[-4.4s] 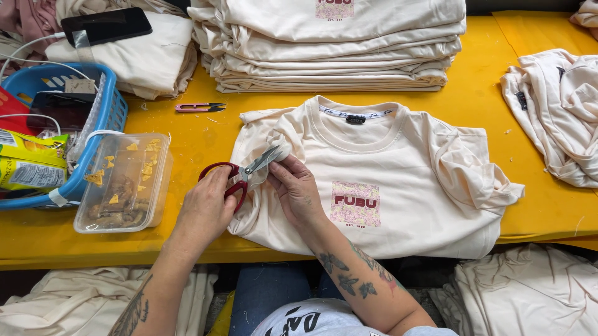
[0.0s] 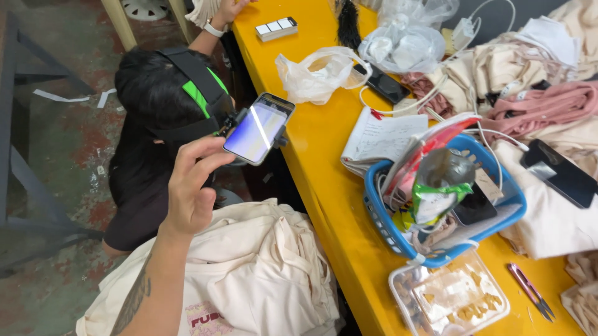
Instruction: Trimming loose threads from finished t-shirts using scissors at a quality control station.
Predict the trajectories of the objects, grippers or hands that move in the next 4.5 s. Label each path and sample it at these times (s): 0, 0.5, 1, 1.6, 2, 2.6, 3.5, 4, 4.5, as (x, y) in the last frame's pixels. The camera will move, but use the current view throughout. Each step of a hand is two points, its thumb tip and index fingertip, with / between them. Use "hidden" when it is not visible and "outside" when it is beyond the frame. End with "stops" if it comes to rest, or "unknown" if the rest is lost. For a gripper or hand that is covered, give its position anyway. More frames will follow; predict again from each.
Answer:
left hand: (205, 196)/(233, 155) (392, 329)/(400, 315) (464, 295)/(467, 289) (471, 301)/(470, 299) (484, 314)/(496, 322) (461, 281)/(501, 295) (468, 294)/(475, 296) (452, 309)/(453, 311) (463, 322)/(476, 318)

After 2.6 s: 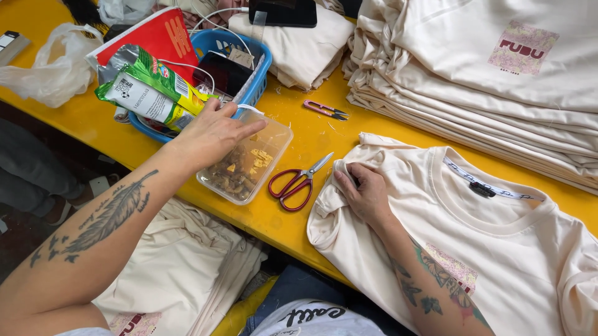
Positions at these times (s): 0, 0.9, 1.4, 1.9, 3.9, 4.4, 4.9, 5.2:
cream FUBU t-shirt: (453, 245) (455, 244) (454, 243) (455, 246) (452, 196) (466, 259) (466, 270) (462, 269)
left hand: (231, 136)/(260, 124) (248, 141)/(255, 139) (244, 160)/(247, 161) (252, 162)/(263, 152) unknown
right hand: (338, 170)/(343, 177) (337, 169)/(343, 176) (337, 169)/(344, 176) (337, 168)/(344, 176) (337, 166)/(351, 179) (373, 157)/(367, 164) (381, 180)/(363, 172) (345, 209)/(338, 191)

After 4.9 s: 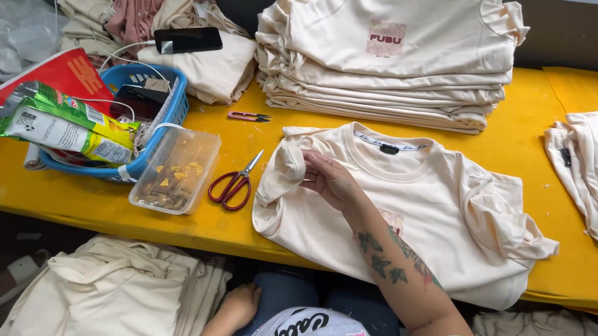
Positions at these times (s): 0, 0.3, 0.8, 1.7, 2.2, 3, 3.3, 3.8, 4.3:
red-handled scissors: (237, 181) (237, 181) (237, 181) (237, 181) (243, 176) (266, 189) (274, 189) (280, 189) (282, 190)
left hand: (261, 286)/(255, 295) (263, 280)/(257, 271) (291, 260)/(287, 255) (294, 236)/(288, 225) (240, 191)/(234, 183) (255, 207)/(260, 182) (255, 207)/(265, 179) (262, 204)/(273, 178) (259, 201)/(271, 183)
right hand: (309, 157)/(294, 156) (286, 190)/(277, 177) (299, 171)/(287, 173) (384, 176)/(377, 168) (354, 183)/(352, 175) (315, 184)/(318, 177) (322, 183)/(326, 175) (319, 186)/(323, 177) (317, 187)/(320, 179)

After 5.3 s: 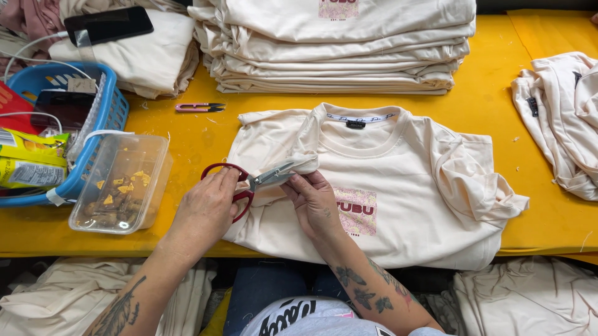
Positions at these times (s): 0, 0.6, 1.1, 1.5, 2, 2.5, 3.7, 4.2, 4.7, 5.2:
red-handled scissors: (248, 184) (248, 185) (246, 189) (245, 189) (246, 191) (245, 191) (230, 206) (220, 246) (216, 249) (217, 244)
cream FUBU t-shirt: (366, 187) (364, 187) (364, 190) (365, 191) (365, 191) (364, 190) (363, 196) (357, 203) stops
left hand: (233, 203)/(237, 176) (227, 202)/(235, 180) (228, 206)/(234, 182) (231, 206)/(234, 180) (230, 209)/(234, 185) (231, 212)/(235, 186) (235, 219)/(232, 199) (225, 259)/(217, 231) (217, 271)/(203, 241) (217, 266)/(206, 237)
right hand: (292, 175)/(294, 166) (287, 179)/(289, 169) (297, 174)/(299, 162) (288, 180)/(290, 167) (284, 181)/(286, 166) (279, 182)/(284, 165) (266, 210)/(268, 190) (259, 213)/(252, 217) (253, 211)/(248, 198) (251, 216)/(246, 202)

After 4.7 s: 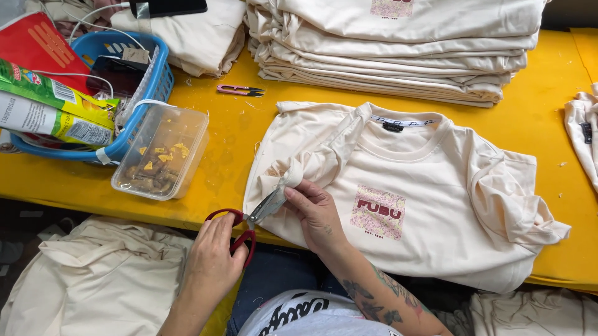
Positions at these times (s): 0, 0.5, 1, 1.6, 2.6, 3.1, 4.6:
red-handled scissors: (246, 224) (248, 220) (250, 218) (251, 215) (231, 153) stops
cream FUBU t-shirt: (391, 196) (390, 198) (389, 199) (389, 198) (391, 192) (402, 208) (392, 204)
left hand: (242, 246)/(233, 215) (242, 242)/(236, 212) (245, 238)/(239, 212) (246, 234)/(240, 211) (279, 229)/(273, 216) (210, 184)/(216, 206) (295, 131)/(293, 122)
right hand: (286, 193)/(283, 180) (284, 197)/(281, 183) (280, 202)/(274, 187) (279, 202)/(275, 186) (520, 265)/(563, 275) (542, 300)/(547, 302) (548, 196)/(541, 188)

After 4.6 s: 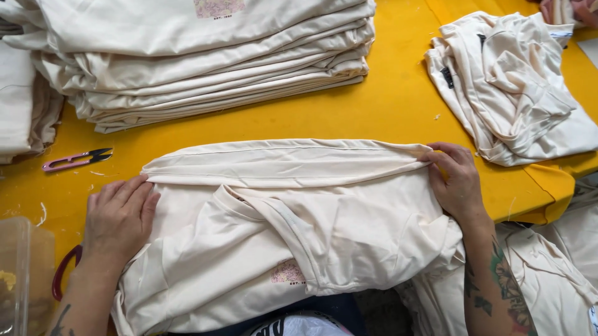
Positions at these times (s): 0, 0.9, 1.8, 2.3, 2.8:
cream FUBU t-shirt: (294, 233) (296, 233) (305, 296) (275, 332) outside
left hand: (157, 194)/(151, 183) outside outside/(114, 312) outside outside
right hand: (432, 164)/(423, 159) (467, 256)/(466, 248) unknown

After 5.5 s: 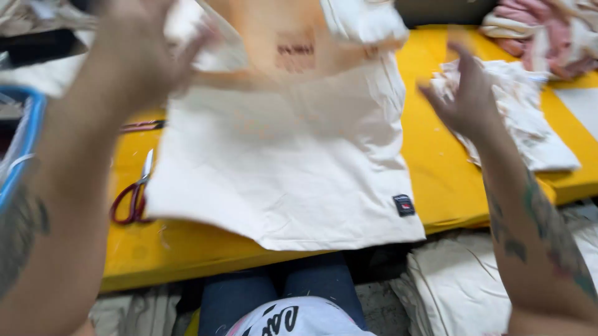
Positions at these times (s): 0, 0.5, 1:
cream FUBU t-shirt: (285, 140) (298, 127) (298, 132)
left hand: (212, 30)/outside (199, 228)/(210, 195) (205, 167)/(202, 170)
right hand: (423, 84)/(452, 44) (419, 143)/(432, 133) (429, 193)/(428, 181)

